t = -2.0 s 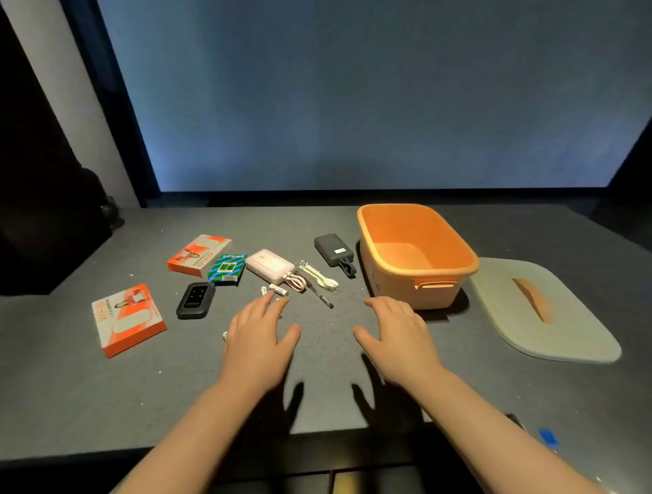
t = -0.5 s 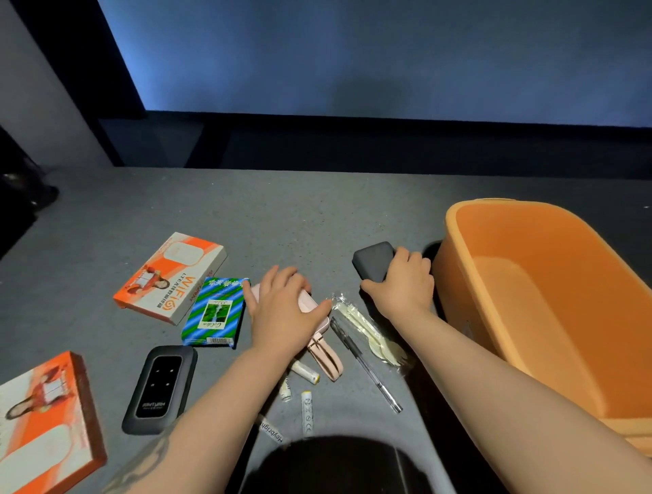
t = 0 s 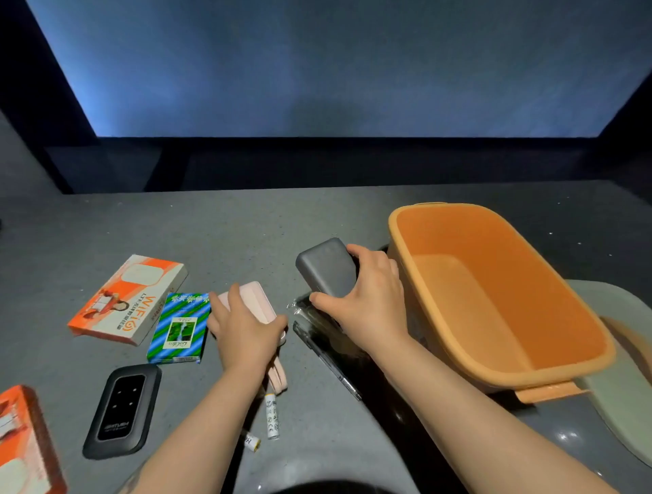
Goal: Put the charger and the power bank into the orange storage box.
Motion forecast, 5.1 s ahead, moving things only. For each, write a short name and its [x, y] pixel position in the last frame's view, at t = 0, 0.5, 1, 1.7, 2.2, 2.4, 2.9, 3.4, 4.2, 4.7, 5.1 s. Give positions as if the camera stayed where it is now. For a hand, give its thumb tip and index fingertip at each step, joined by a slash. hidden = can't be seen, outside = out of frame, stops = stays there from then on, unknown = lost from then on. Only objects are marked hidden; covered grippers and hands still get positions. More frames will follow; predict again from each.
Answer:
dark gray power bank: [332, 273] [477, 264] [435, 267] [420, 280] stops
plain pink power bank: [253, 314] [337, 283] [401, 258] [428, 248] [477, 256] [473, 257] [475, 240] [430, 258] [423, 259] [440, 267] [440, 267]
left hand: [285, 317]/[237, 284] [355, 297]/[319, 236] [419, 276]/[387, 209] [450, 268]/[417, 199] [477, 260]/[436, 241] [469, 270]/[458, 261] [493, 279]/[464, 247] [450, 286]/[425, 243] [442, 285]/[423, 247] [567, 337]/[563, 299] outside
right hand: [312, 293]/[345, 243] [455, 277]/[475, 230] [440, 291]/[420, 246] [454, 220]/[442, 216] [489, 231]/[470, 233] [482, 229]/[463, 229] [458, 241]/[476, 204] [436, 281]/[411, 237] [427, 267]/[415, 240] [580, 349]/[577, 312] outside

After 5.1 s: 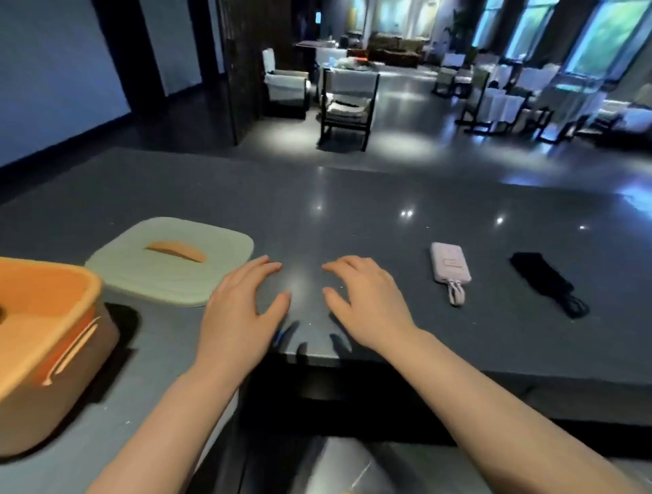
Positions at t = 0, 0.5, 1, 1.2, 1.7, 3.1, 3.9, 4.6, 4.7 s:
glossy black power bank: [540, 273] [540, 273] [540, 273] [539, 273] [526, 275] [165, 317] outside outside outside
pink power bank with red-bordered sticker: [449, 262] [449, 262] [449, 262] [451, 260] [442, 264] [3, 461] outside outside outside
left hand: [290, 292]/[283, 265] [563, 316]/[546, 290] [517, 283]/[510, 269] [482, 273]/[466, 249] [475, 273]/[444, 248] [89, 444]/outside outside outside outside
right hand: [327, 286]/[323, 264] [580, 328]/[577, 306] [576, 301]/[571, 283] [551, 284]/[559, 265] [529, 273]/[550, 262] [176, 361]/[150, 286] outside outside outside

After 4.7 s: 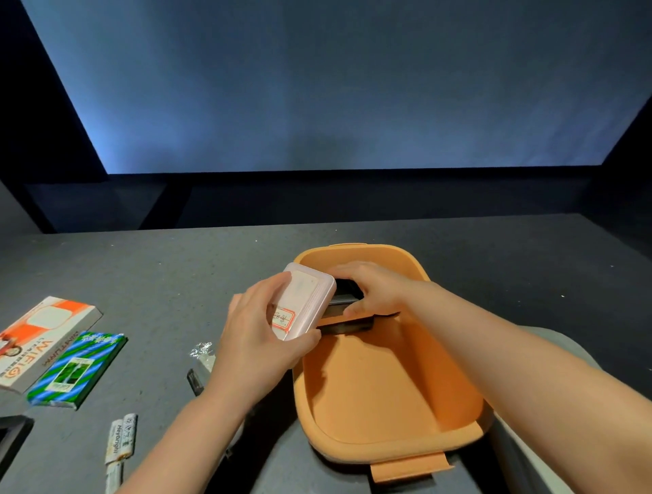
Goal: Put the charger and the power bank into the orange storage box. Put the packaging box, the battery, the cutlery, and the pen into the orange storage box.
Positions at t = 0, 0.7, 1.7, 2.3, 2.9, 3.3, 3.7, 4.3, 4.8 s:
glossy black power bank: [343, 296] hidden [328, 309] stops
pink power bank with red-bordered sticker: [301, 303] [331, 301] [357, 284] [336, 278] stops
left hand: [321, 336]/[295, 274] [353, 339]/[327, 270] [377, 332]/[345, 291] [312, 323]/[301, 288] [312, 323]/[295, 291] [243, 350]/[228, 315] outside/[70, 472] outside outside
right hand: [339, 314]/[318, 277] [351, 297]/[343, 294] [337, 283]/[360, 247] [339, 296]/[311, 253] [338, 290]/[326, 262] [305, 323]/[292, 293] [181, 480]/[167, 435] outside outside/[45, 325]

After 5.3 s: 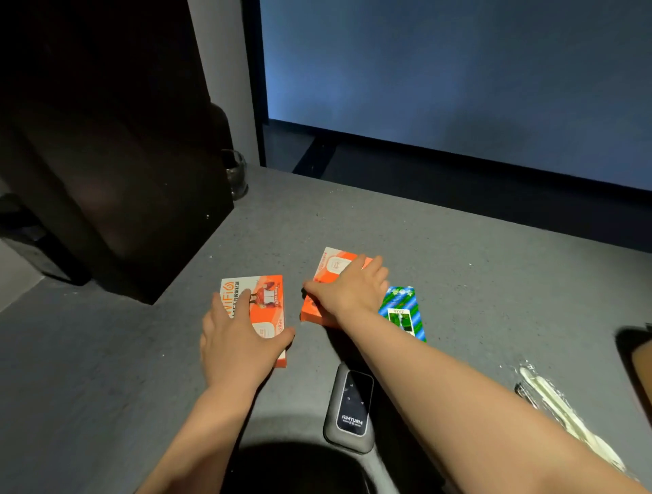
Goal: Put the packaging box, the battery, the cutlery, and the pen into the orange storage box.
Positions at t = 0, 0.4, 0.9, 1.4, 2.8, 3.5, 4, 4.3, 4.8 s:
orange and white WiFi box: [341, 287] [392, 289] outside outside outside outside hidden hidden hidden
orange and white WiFi box: [253, 318] [294, 310] outside outside outside outside outside outside outside
left hand: [291, 327]/[245, 285] [342, 326]/[292, 267] outside outside outside outside outside outside [544, 489]/[542, 457]
right hand: [306, 282]/[362, 258] [351, 287]/[413, 236] outside outside outside outside outside outside outside

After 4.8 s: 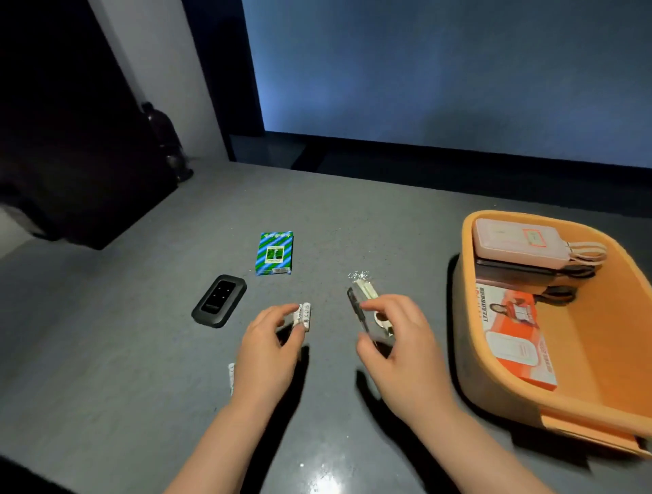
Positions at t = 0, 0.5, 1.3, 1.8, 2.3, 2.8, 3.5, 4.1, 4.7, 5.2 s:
white AA battery: [307, 316] [307, 316] [319, 308] [330, 324] [327, 318] [516, 299] [481, 286] [499, 273] stops
white AA battery: [298, 316] [298, 316] [297, 315] [300, 315] [299, 307] [421, 278] [467, 269] [515, 281] [482, 288] [480, 288]
left hand: [301, 325]/[303, 306] [294, 316]/[307, 288] [307, 322]/[310, 297] [308, 322]/[310, 293] [309, 311]/[303, 287] [431, 296]/[426, 266] [477, 285]/[476, 257] [511, 299]/[512, 245] [470, 280]/[473, 262] [471, 281]/[475, 261]
right hand: [363, 337]/[358, 311] [309, 327]/[301, 296] [314, 322]/[325, 297] [322, 337]/[339, 308] [316, 332]/[337, 303] [498, 317]/[518, 291] [472, 302]/[473, 273] [512, 293]/[517, 286] [466, 295]/[484, 289] [466, 292]/[484, 287]

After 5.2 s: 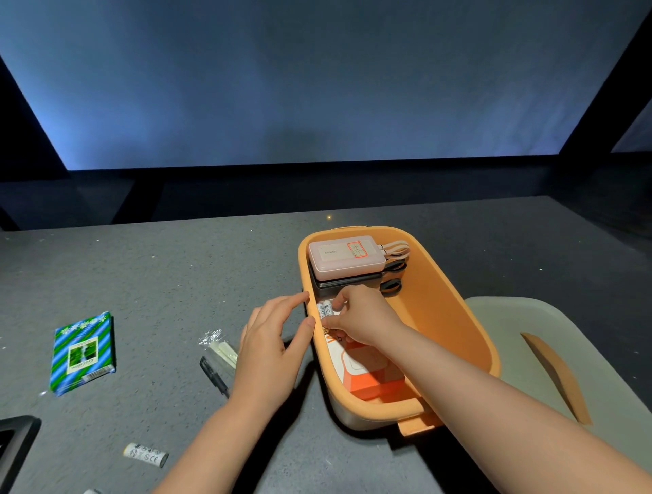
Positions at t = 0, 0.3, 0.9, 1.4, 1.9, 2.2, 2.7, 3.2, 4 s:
white AA battery: [146, 454] [146, 454] [146, 454] [147, 451] [292, 319] [351, 315] [338, 312] [338, 310] [347, 310]
white AA battery: [92, 491] [92, 491] outside outside [228, 355] [317, 319] [320, 314] [328, 310] [340, 311]
left hand: [312, 318]/[313, 294] [311, 319]/[312, 295] [115, 441]/[118, 413] outside/[96, 476] [247, 375]/[230, 338] [333, 339]/[320, 302] [335, 333]/[321, 298] [338, 330]/[327, 289] [329, 331]/[320, 299]
right hand: [318, 320]/[333, 307] [321, 321]/[334, 307] [203, 402]/[188, 379] [167, 460]/[120, 443] [291, 351]/[284, 301] [351, 331]/[344, 303] [339, 329]/[336, 298] [344, 326]/[337, 298] [341, 308]/[348, 308]

